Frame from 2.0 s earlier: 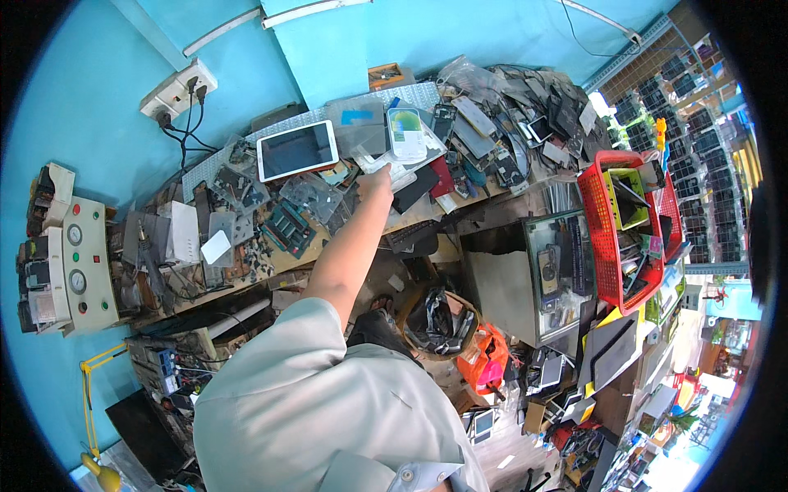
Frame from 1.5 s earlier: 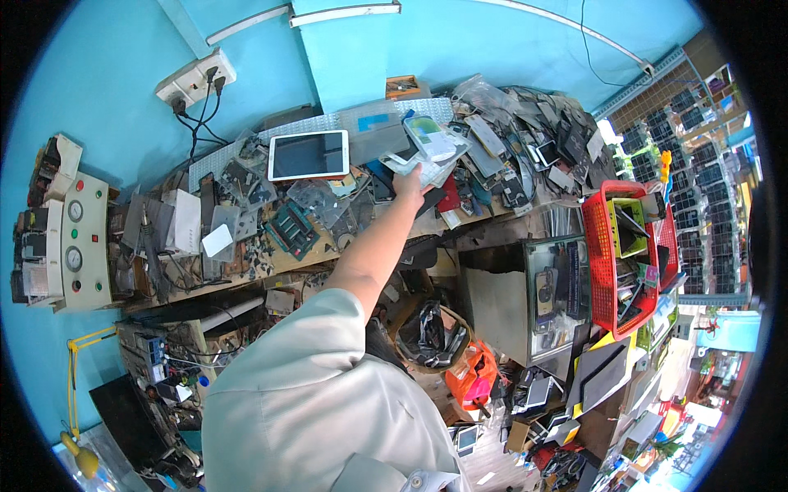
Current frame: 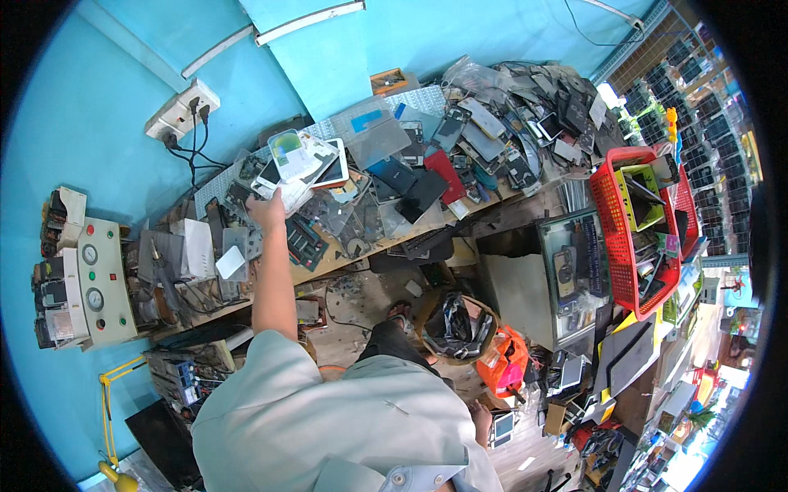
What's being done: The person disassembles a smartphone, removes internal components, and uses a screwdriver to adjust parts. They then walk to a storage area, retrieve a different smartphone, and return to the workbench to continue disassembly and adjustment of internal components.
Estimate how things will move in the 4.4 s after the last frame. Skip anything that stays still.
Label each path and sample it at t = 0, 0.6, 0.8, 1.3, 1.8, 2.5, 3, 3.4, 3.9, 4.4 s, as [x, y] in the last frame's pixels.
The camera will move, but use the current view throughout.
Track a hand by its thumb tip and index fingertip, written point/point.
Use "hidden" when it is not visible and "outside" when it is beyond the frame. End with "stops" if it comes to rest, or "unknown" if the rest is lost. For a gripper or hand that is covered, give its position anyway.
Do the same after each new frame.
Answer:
stack of white packets with small plastic tub: [295, 169] [301, 139] stops
clear plastic box with blue label: [372, 132] [372, 132] [377, 126] [370, 128] [370, 124] [327, 116] [287, 177] [312, 166] [329, 162] [329, 162]
black phone panel: [421, 196] [421, 196] [421, 196] [421, 196] [421, 196] [423, 194] [386, 170] [375, 164] [375, 164] hidden
blue phone back cover: [393, 175] [393, 175] [393, 175] [393, 175] [393, 175] [393, 175] [393, 175] [393, 175] [389, 170] [359, 178]
left hand: [276, 189]/[256, 193] [395, 158]/[393, 148] [396, 154]/[396, 142] [381, 162]/[383, 149] [389, 155]/[404, 132] [286, 119]/[287, 104] [258, 203]/[248, 188] [311, 201]/[303, 186] [399, 197]/[420, 170] [394, 170]/[393, 164]
right hand: [475, 400]/[470, 403] [463, 415]/[459, 416] [448, 417]/[443, 420] [466, 402]/[460, 405] [430, 241]/[434, 243] [426, 200]/[442, 200] [390, 165]/[397, 164] [367, 220]/[378, 206] [445, 360]/[450, 359] [434, 377]/[438, 376]

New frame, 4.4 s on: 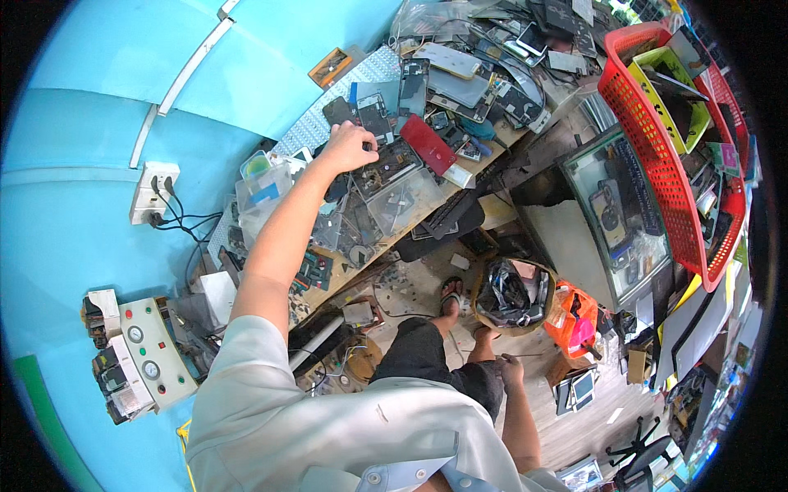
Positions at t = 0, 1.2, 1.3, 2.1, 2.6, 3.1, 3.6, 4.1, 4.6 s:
blue phone back cover: [339, 182] [365, 159] [365, 159] hidden hidden hidden hidden hidden hidden
red phone housing: [427, 144] [427, 144] [419, 154] [360, 189] stops
light blue notebook: [377, 96] [377, 96] [377, 96] [345, 120] [339, 118] [334, 115] [343, 121] stops
long patterned silver sheet: [309, 127] [309, 127] [309, 127] [309, 127] [309, 127] [309, 127] [320, 110] [309, 102] [307, 112]
left hand: [372, 159]/[370, 152] [407, 121]/[420, 113] [400, 119]/[409, 118] [340, 161]/[342, 157] [356, 161]/[364, 136] [392, 104]/[384, 89] [387, 92]/[363, 58] [368, 77]/[351, 48] [370, 73]/[360, 50]
right hand: [496, 358]/[501, 354] [500, 357]/[503, 355] [497, 360]/[500, 358] [497, 355]/[499, 352] [500, 358]/[503, 356] [506, 361]/[509, 358] [502, 382]/[505, 381] [504, 370]/[506, 368] [509, 376]/[511, 374]

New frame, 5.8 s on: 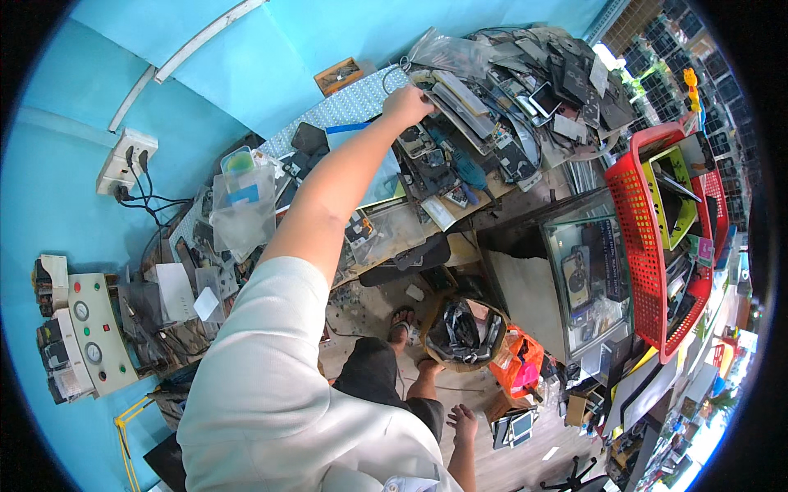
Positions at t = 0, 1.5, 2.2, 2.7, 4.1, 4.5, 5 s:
stack of gray phone and tablet parts: [461, 108] [457, 108] [481, 120] [486, 122] hidden hidden hidden
left hand: [437, 112]/[423, 106] [449, 104]/[425, 90] [484, 141]/[467, 118] [493, 228]/[488, 200] [406, 359]/[398, 363] [445, 404]/[446, 394] [441, 433]/[457, 404]
right hand: [456, 406]/[458, 404] [452, 410]/[453, 408] [463, 400]/[466, 397] [456, 414]/[458, 413] [424, 455]/[421, 452] [420, 467]/[416, 465] [486, 446]/[482, 449]

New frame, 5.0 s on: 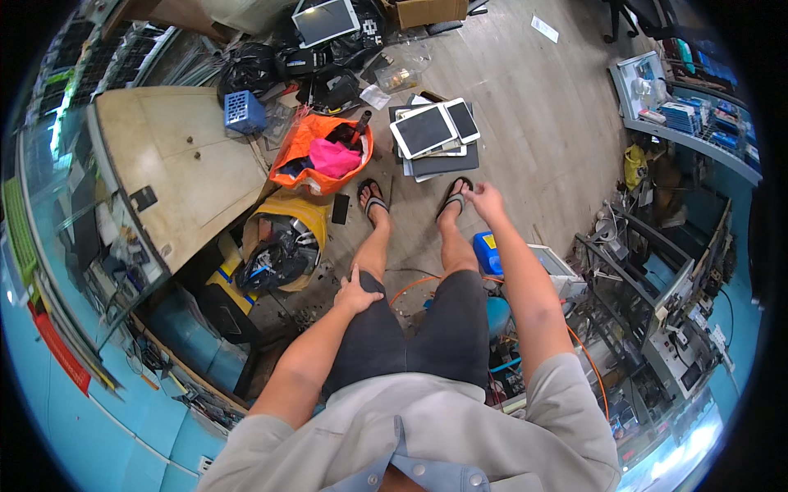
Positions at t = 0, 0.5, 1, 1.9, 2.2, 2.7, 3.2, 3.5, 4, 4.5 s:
white and gold smartphone: [462, 121] [463, 120] [468, 115] [502, 450] outside outside outside hidden outside hidden
left hand: [381, 297]/[353, 264] [399, 291]/[369, 270] [406, 281]/[372, 262] [499, 335]/[546, 328] [343, 439]/[501, 325] outside/[554, 392] [208, 481]/[503, 399] outside [609, 329]/[681, 329] [739, 211]/[737, 245]
right hand: [461, 191]/[476, 188] [457, 143]/[477, 125] [461, 138]/[482, 118] [549, 339]/[480, 374] [524, 442]/[589, 421] [506, 465]/[558, 425] [589, 474]/[576, 449] [603, 471]/[602, 439] [674, 391]/[670, 378] [722, 302]/[712, 307]

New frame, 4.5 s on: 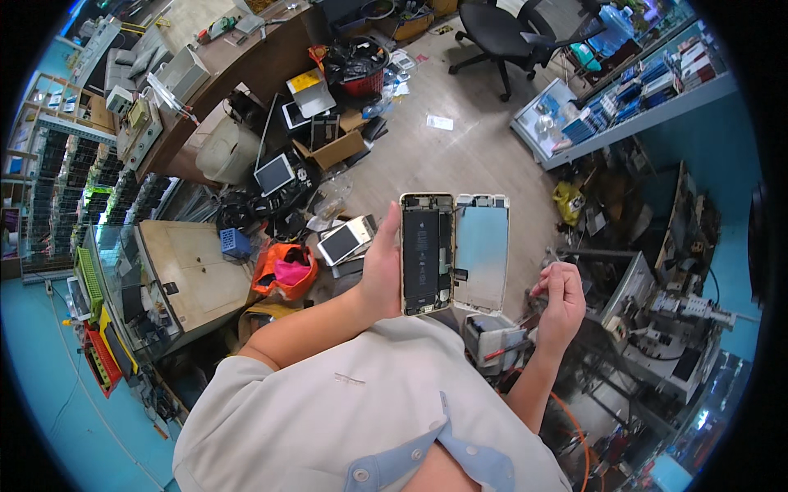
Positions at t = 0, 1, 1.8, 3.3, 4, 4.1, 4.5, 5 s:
white and gold smartphone: [436, 253] [476, 10] outside outside outside outside outside outside
black office chair: [507, 30] [507, 30] [506, 26] [535, 40] [530, 27] [529, 25] [526, 17] [451, 31]
left hand: [397, 197]/[466, 212] outside/[482, 1] outside outside outside outside outside outside
right hand: [553, 268]/[542, 280] [537, 77]/[538, 83] [522, 60]/[533, 69] [542, 47]/[557, 48] [536, 42]/[546, 43] [535, 39]/[541, 37] [525, 30]/[529, 21] outside

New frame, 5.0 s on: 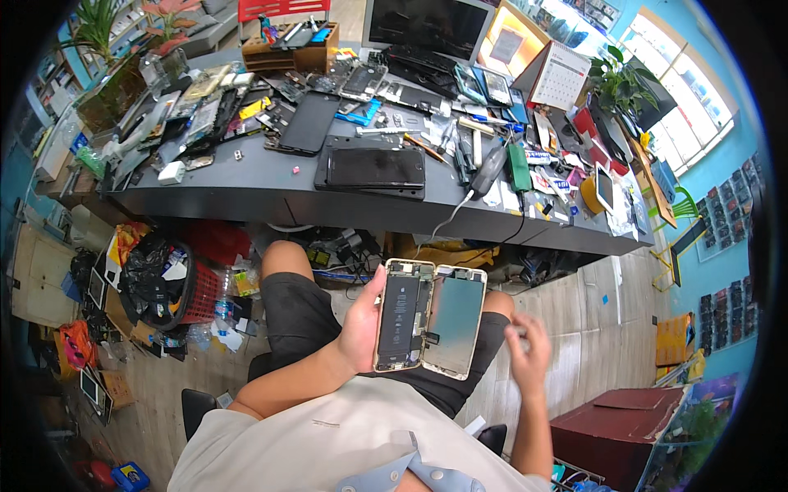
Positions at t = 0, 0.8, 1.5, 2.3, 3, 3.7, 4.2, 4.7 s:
white and gold smartphone: [412, 316] [376, 299] [388, 303] [390, 304] [390, 306] [388, 303] stops
gray precision screwdriver: [445, 135] [437, 135] [463, 221] [432, 261] [429, 265] stops
left hand: [372, 264]/[430, 275] [329, 253]/[395, 246] [347, 258]/[406, 253] [348, 258]/[404, 252] [349, 260]/[404, 255] [345, 261]/[400, 253] [344, 256]/[395, 246] [341, 256]/[394, 244]
right hand: [504, 331]/[511, 316] [447, 147]/[443, 144] [463, 216]/[472, 200] [423, 266]/[430, 252] [424, 271]/[427, 258] [413, 283]/[415, 250] [413, 282]/[409, 243] [422, 280]/[420, 247]

